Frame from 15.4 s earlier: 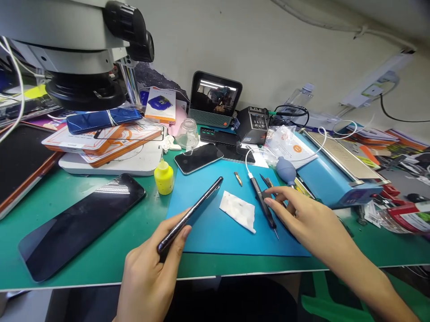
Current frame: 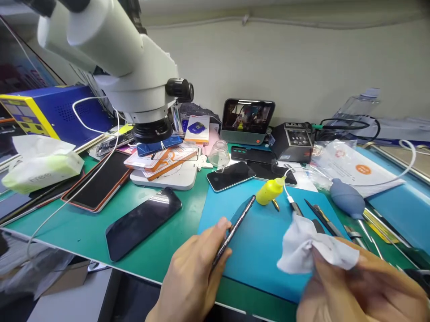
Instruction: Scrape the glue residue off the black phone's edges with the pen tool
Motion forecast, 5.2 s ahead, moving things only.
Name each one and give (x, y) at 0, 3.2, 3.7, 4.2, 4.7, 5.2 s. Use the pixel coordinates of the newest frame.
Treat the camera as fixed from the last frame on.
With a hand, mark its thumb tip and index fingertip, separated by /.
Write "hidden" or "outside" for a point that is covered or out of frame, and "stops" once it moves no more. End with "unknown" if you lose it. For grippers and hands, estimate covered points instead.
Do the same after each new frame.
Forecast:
black phone with glue residue: (233, 231) (243, 245) (232, 241) stops
black electric pen tool: (295, 207) hidden (324, 247) (342, 258) (339, 253) (348, 266)
white cleaning wipe: (312, 248) hidden (365, 238) stops
left hand: (221, 248)/(225, 220) (233, 257)/(234, 234) (226, 256)/(230, 233) stops

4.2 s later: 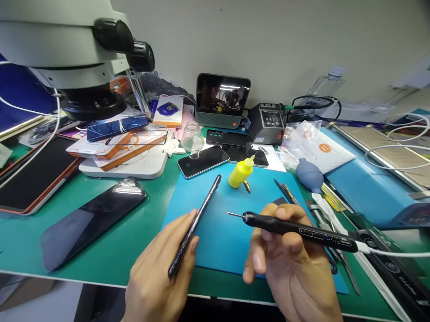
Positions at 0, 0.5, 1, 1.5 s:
black electric pen tool: (299, 232) (297, 226) (305, 239) (307, 238)
right hand: (286, 227)/(277, 219) (297, 217)/(276, 212) (295, 229)/(270, 224) (301, 234)/(275, 233)

